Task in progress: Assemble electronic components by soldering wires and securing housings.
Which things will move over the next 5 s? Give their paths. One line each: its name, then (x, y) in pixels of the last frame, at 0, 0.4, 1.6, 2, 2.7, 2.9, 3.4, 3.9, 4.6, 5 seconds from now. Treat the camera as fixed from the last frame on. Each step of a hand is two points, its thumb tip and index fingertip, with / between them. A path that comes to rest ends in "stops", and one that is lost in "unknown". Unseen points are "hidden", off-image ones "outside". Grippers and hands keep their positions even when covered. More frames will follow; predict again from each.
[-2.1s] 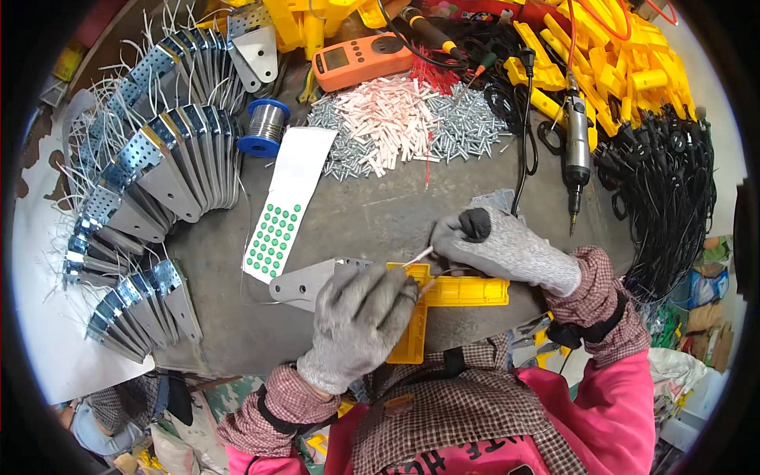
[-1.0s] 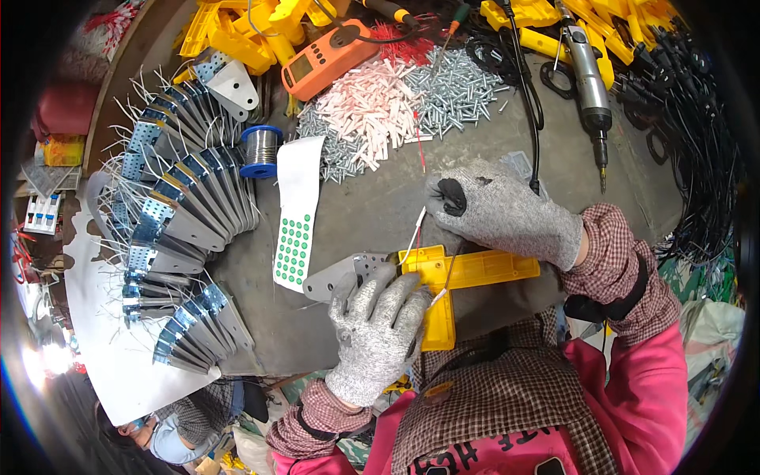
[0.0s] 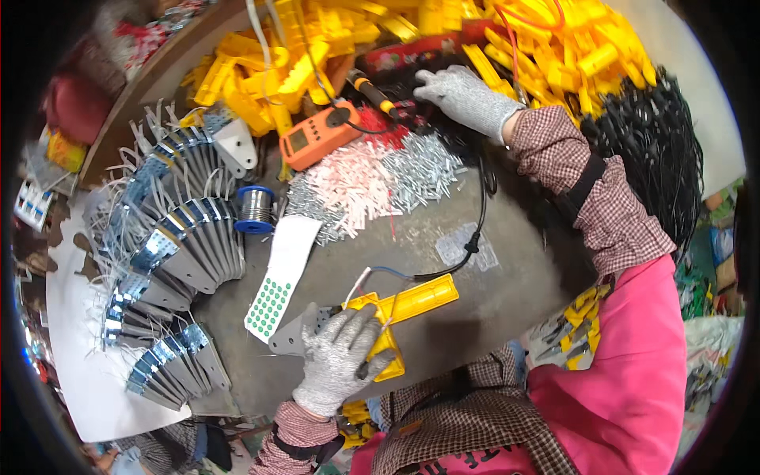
yellow plastic housing base half: (386, 313) (391, 308) (359, 336) (359, 336) (381, 308) (372, 307) (361, 305) (376, 312) (374, 312) hidden
yellow plastic housing cover half: hidden hidden hidden hidden hidden hidden hidden hidden (595, 206) (394, 313)
black power cord: (482, 214) (482, 214) (486, 194) (471, 163) (498, 203) (493, 199) (502, 204) (493, 201) stops
small green and orange screwdriver: (434, 163) (447, 230) hidden (377, 180) stops
left hand: (388, 351)/(375, 326) (405, 363)/(389, 323) (411, 318)/(379, 226) (417, 296)/(387, 255) (391, 345)/(391, 327) (394, 340)/(391, 315) (429, 366)/(398, 329) (429, 369)/(401, 334) (427, 367)/(401, 331) (426, 370)/(406, 338)
right hand: (445, 99)/(428, 95) (487, 227)/(468, 217) (375, 254)/(364, 240) (477, 240)/(456, 213) (479, 285)/(458, 273) (454, 296)/(431, 282) (415, 309)/(379, 296) (446, 54)/(439, 22) (523, 218)/(518, 177) (411, 317)/(401, 275)

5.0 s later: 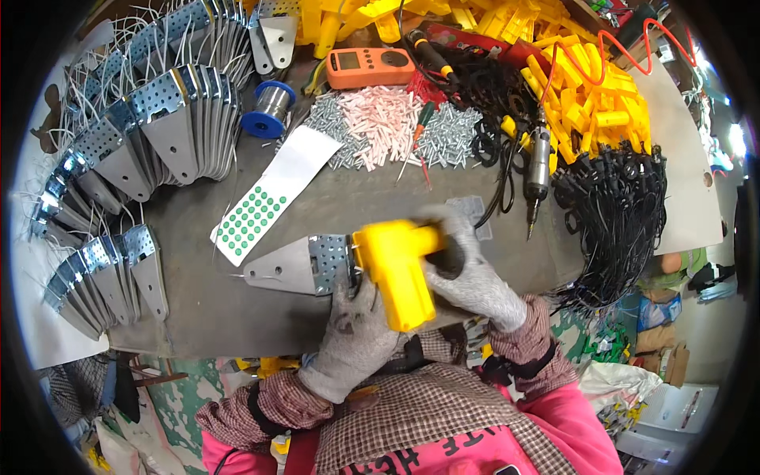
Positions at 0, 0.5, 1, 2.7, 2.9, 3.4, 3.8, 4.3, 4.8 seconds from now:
grey metal heating plate with perforated bracket: (298, 266) (298, 266) (298, 266) (303, 269) (306, 267) (327, 258) stops
yellow plastic housing cover half: (398, 255) (398, 298) (384, 258) (383, 251) (382, 251) (385, 255) (385, 255) (387, 283) (386, 304)
white sheet of green stickers: (274, 194) (274, 194) (247, 148) (256, 165) stops
left hand: (404, 326)/(394, 287) (431, 320)/(421, 237) (315, 167)/(290, 139) (379, 335)/(391, 316) (368, 339)/(384, 319) (323, 180)/(298, 153) (308, 150)/(307, 143) (438, 220)/(438, 210) (439, 253)/(442, 226)
right hand: (420, 261)/(422, 216) (414, 213)/(423, 205) (356, 156)/(350, 137) (430, 306)/(421, 293) (428, 319)/(422, 305) (357, 194)/(339, 173) (328, 136)/(333, 127) (461, 247)/(459, 237) (449, 254)/(452, 244)

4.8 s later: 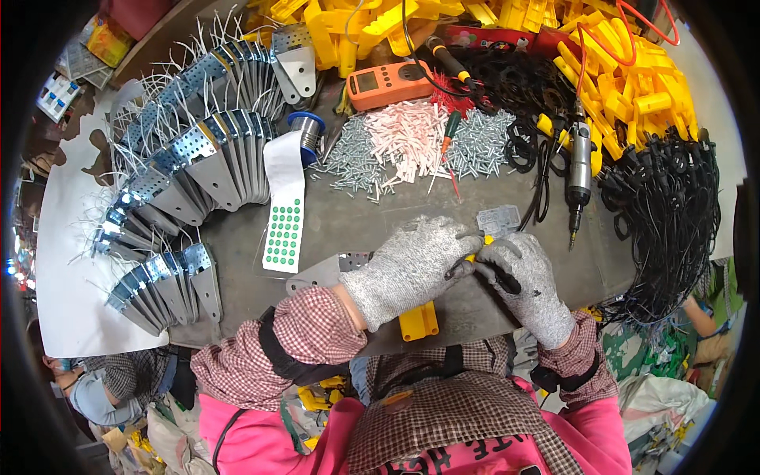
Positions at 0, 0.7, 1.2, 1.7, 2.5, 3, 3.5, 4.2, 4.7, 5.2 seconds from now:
yellow plastic housing cover half: (417, 319) (408, 278) (410, 278) (411, 322) (423, 322) (426, 329) stops
silver pneumatic screwdriver: (579, 165) (579, 165) (579, 165) (579, 165) (603, 196) (580, 230) (581, 215) (588, 208) (594, 210) (572, 197)
left hand: (469, 271)/(474, 241) (396, 202)/(409, 187) (394, 245)/(401, 228) (462, 277)/(474, 230) (469, 271)/(477, 232) (478, 272)/(478, 235) (478, 276)/(479, 232) (478, 274)/(488, 221) (474, 274)/(482, 226) (472, 277)/(467, 236)
right hand: (484, 270)/(485, 259) (487, 273)/(481, 264) (478, 267)/(475, 239) (491, 267)/(491, 244) (631, 214)/(609, 137) (581, 301)/(560, 220) (597, 240)/(556, 171) (631, 235)/(578, 167) (639, 218)/(578, 150) (571, 217)/(546, 183)

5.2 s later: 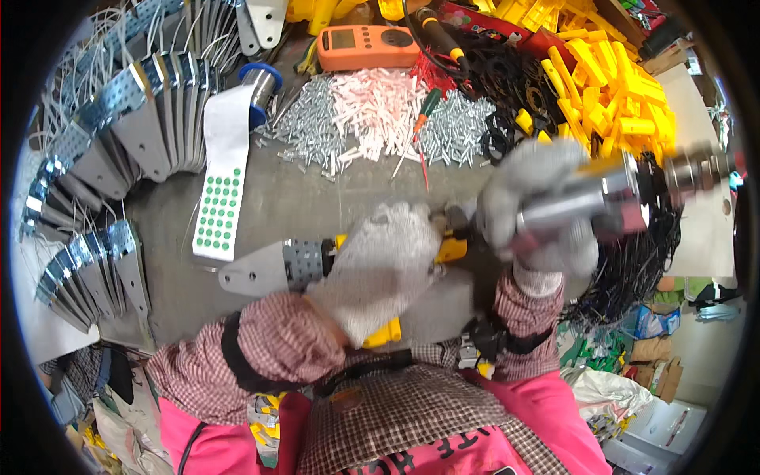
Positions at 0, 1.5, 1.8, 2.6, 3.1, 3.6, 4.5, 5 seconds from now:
grey metal heating plate with perforated bracket: (272, 268) (272, 268) (272, 268) (261, 319) (414, 272) (420, 228) (390, 269) (387, 277)
yellow plastic housing cover half: (384, 331) (396, 268) (392, 281) (398, 288) (332, 266) (349, 280) (329, 301) (323, 315)
black power cord: (523, 182) (523, 182) (523, 182) (523, 182) (242, 230) (172, 308) stops
silver pneumatic screwdriver: (576, 208) (562, 245) (470, 209) (561, 208) (574, 208) stops
left hand: (441, 272)/(439, 227) (390, 260)/(384, 221) (372, 272)/(374, 227) (404, 314)/(400, 268) (267, 274)/(302, 289) (429, 157)/(425, 147) (389, 241)/(392, 230) (379, 278)/(380, 264)
right hand: (591, 233)/(560, 190) (445, 334)/(435, 300) (365, 242)/(350, 175) (556, 159)/(556, 137) (436, 166)/(427, 142) (479, 173)/(470, 154) (425, 256)/(425, 242) (408, 307)/(401, 294)

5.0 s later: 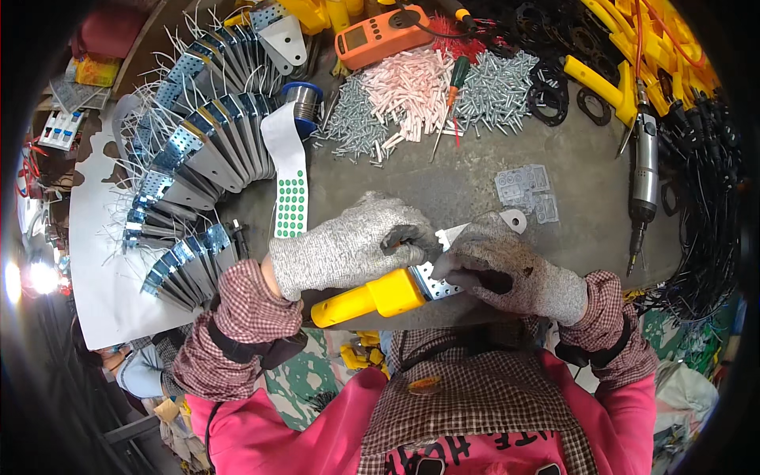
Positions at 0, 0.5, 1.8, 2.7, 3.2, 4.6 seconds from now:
grey metal heating plate with perforated bracket: (449, 255) (438, 253) (473, 221) (453, 232) (462, 235) (493, 247)
yellow plastic housing cover half: (389, 293) (407, 290) (421, 258) (418, 273) (412, 257) (420, 295)
silver pneumatic screwdriver: (644, 166) (644, 166) (593, 191) (542, 207) (539, 184) (598, 172)
left hand: (420, 258)/(426, 244) (433, 307)/(425, 249) (440, 266)/(420, 231) (444, 279)/(424, 232) (420, 243)/(414, 229) (345, 305)/(359, 318)
right hand: (455, 286)/(446, 273) (448, 291)/(440, 275) (632, 167)/(602, 131) (558, 182)/(535, 167) (559, 150)/(537, 124) (661, 175)/(626, 101)

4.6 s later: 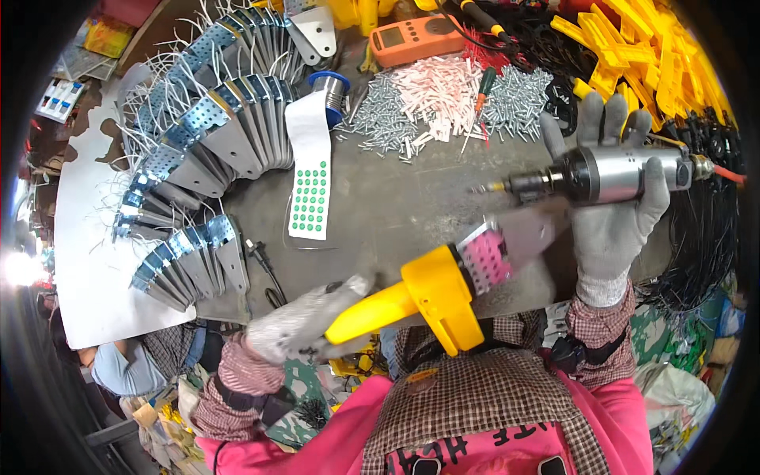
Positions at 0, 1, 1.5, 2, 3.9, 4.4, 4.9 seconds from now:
grey metal heating plate with perforated bracket: (508, 243) (499, 280) (498, 263) (498, 267) (374, 256) (361, 263) (361, 263)
yellow plastic housing cover half: (435, 292) (438, 305) (437, 298) (438, 299) (405, 219) (407, 211) (407, 211)
black power cord: (272, 285) (272, 285) (272, 285) (272, 285) (514, 106) (487, 82) (486, 90)
silver pneumatic screwdriver: (612, 173) (577, 228) (594, 255) (588, 253) hidden hidden hidden
white sheet of green stickers: (310, 166) (310, 166) (310, 166) (310, 166) (310, 166) (319, 150) (326, 151)
left hand: (377, 299)/(381, 315) (394, 330)/(388, 283) (394, 324)/(391, 275) (398, 322)/(389, 280) (354, 196)/(346, 182) (338, 201)/(298, 158) (324, 192)/(301, 165)
right hand: (662, 175)/(636, 117) (597, 212)/(586, 188) (619, 247)/(606, 204) (615, 240)/(600, 201) (442, 14)/outside (429, 14)/(431, 16) (425, 13)/(425, 8)

